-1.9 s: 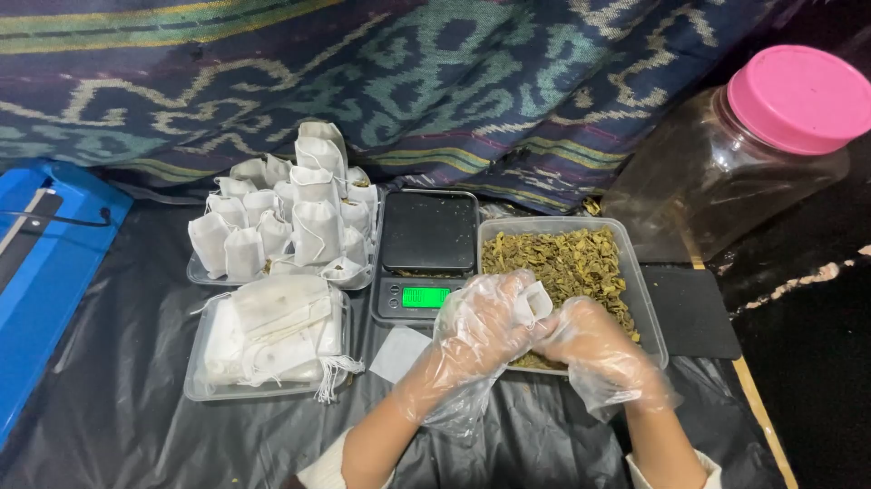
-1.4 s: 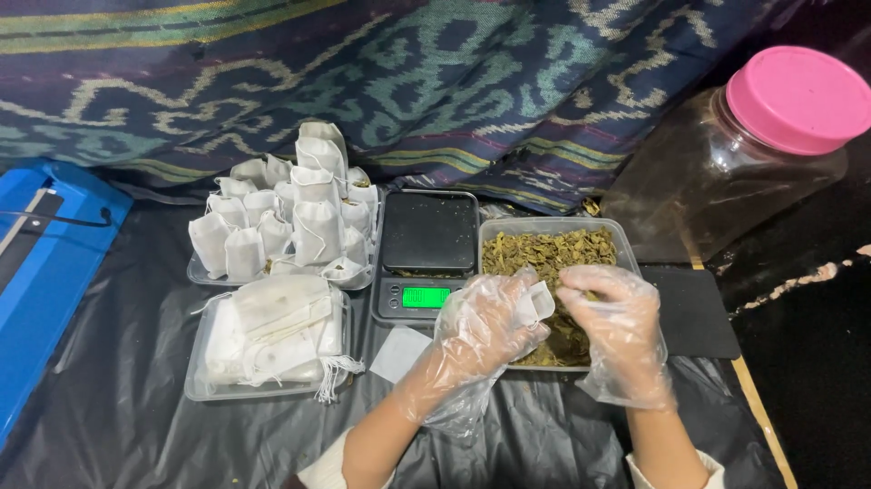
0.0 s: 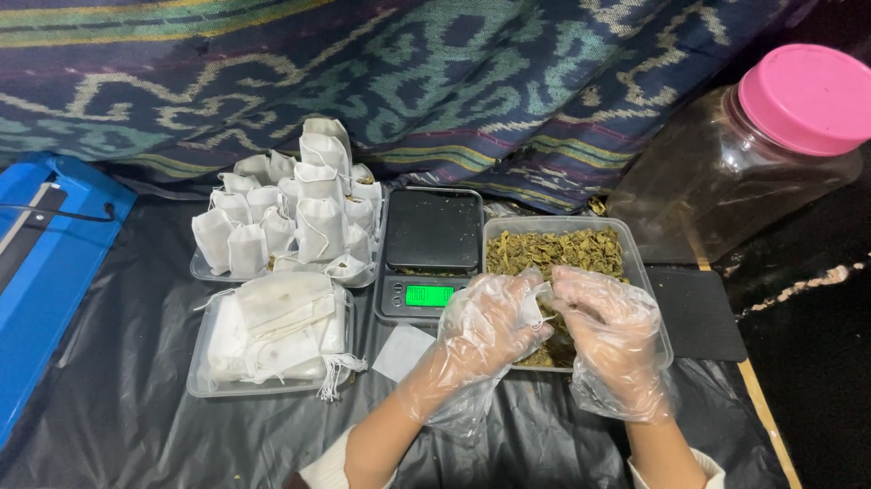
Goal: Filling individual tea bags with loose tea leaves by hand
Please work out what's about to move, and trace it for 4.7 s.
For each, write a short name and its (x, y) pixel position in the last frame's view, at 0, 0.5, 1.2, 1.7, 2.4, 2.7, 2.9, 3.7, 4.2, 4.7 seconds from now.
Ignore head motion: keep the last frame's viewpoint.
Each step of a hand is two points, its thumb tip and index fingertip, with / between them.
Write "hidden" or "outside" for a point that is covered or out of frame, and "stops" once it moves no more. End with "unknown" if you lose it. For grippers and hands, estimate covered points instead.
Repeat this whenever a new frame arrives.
right hand: (544, 300)/(555, 291) (567, 310)/(545, 312) (557, 322)/(560, 346) (537, 345)/(533, 348) (551, 339)/(547, 335) (562, 294)/(569, 283) (553, 299)/(558, 289) (567, 298)/(560, 272) (536, 303)/(550, 298) (559, 293)/(561, 296)

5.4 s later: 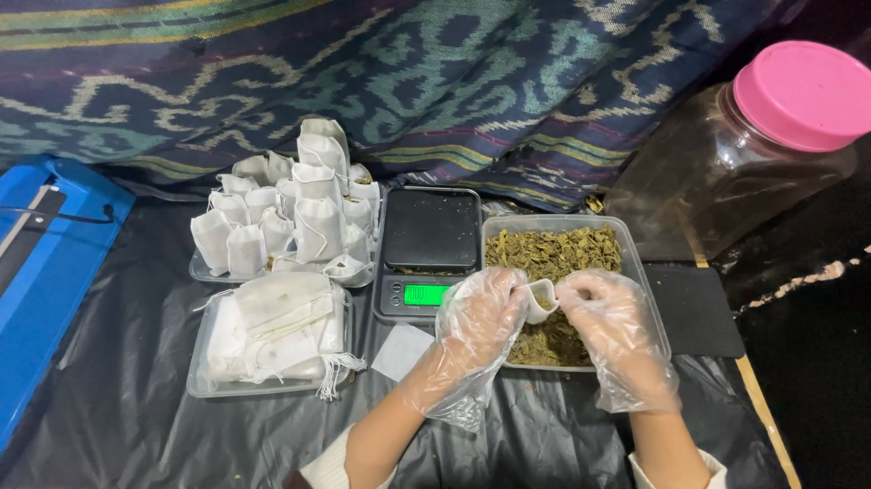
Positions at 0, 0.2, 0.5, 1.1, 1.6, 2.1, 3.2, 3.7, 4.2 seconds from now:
right hand: (549, 285)/(552, 283) (560, 287)/(560, 288) (562, 290)/(556, 294) (574, 288)/(571, 280) (548, 313)/(554, 322) (545, 336)/(538, 319) (562, 289)/(563, 269) (568, 287)/(564, 274) (581, 285)/(556, 281)

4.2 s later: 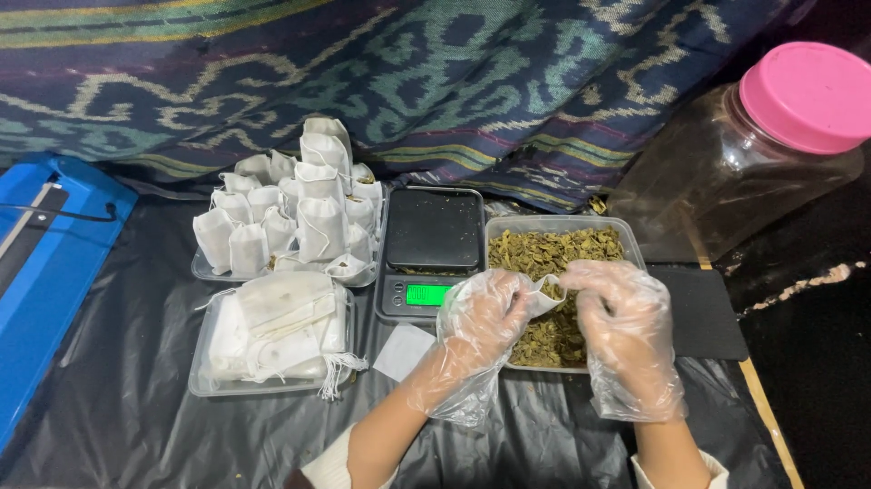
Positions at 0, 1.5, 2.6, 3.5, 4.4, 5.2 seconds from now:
right hand: (584, 286)/(558, 282) (551, 315)/(538, 313) (546, 311)/(540, 305) (552, 339)/(543, 323) (553, 304)/(558, 283) (560, 292)/(562, 282)

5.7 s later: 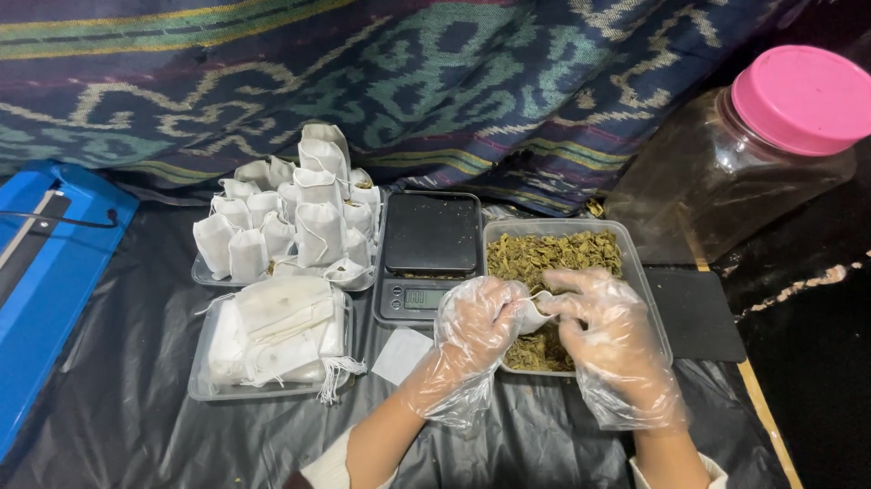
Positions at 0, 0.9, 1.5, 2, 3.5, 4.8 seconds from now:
left hand: (517, 304)/(517, 305) (514, 303)/(516, 304) (504, 289)/(514, 296) (520, 289)/(516, 297) (517, 296)/(521, 303) (524, 302)/(527, 304)
right hand: (566, 316)/(541, 315) (547, 313)/(538, 311) (589, 329)/(558, 332) (579, 347)/(537, 332) (531, 362)/(531, 362) (562, 281)/(570, 267)

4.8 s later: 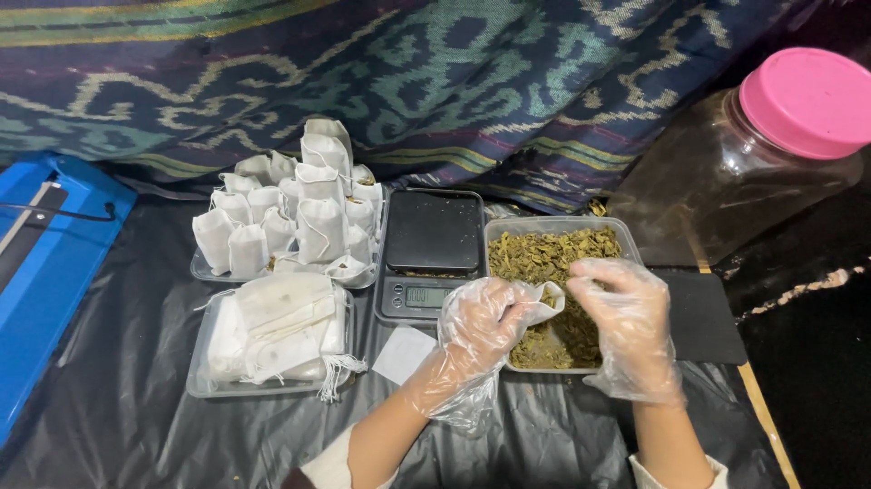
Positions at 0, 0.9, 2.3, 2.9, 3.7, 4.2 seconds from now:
right hand: (564, 282)/(572, 267) (555, 292)/(556, 288) (579, 298)/(555, 296) (569, 313)/(541, 309) (534, 332)/(532, 347) (507, 370)/(517, 355)

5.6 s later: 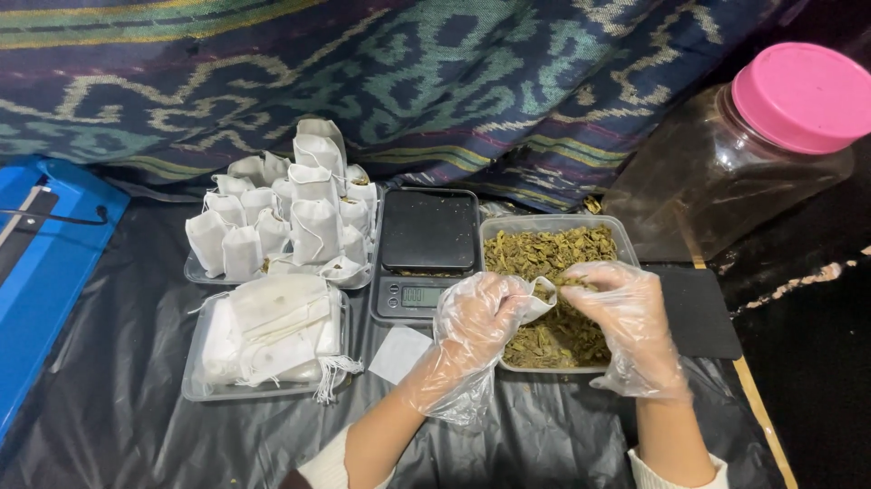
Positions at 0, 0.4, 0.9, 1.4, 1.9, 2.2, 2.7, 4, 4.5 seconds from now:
right hand: (557, 294)/(566, 279) (554, 297)/(557, 275) (556, 282)/(547, 282) (568, 289)/(554, 289) (571, 288)/(561, 294) (558, 296)/(550, 303) (566, 308)/(541, 305) (559, 347)/(528, 346) (528, 360)/(536, 355)

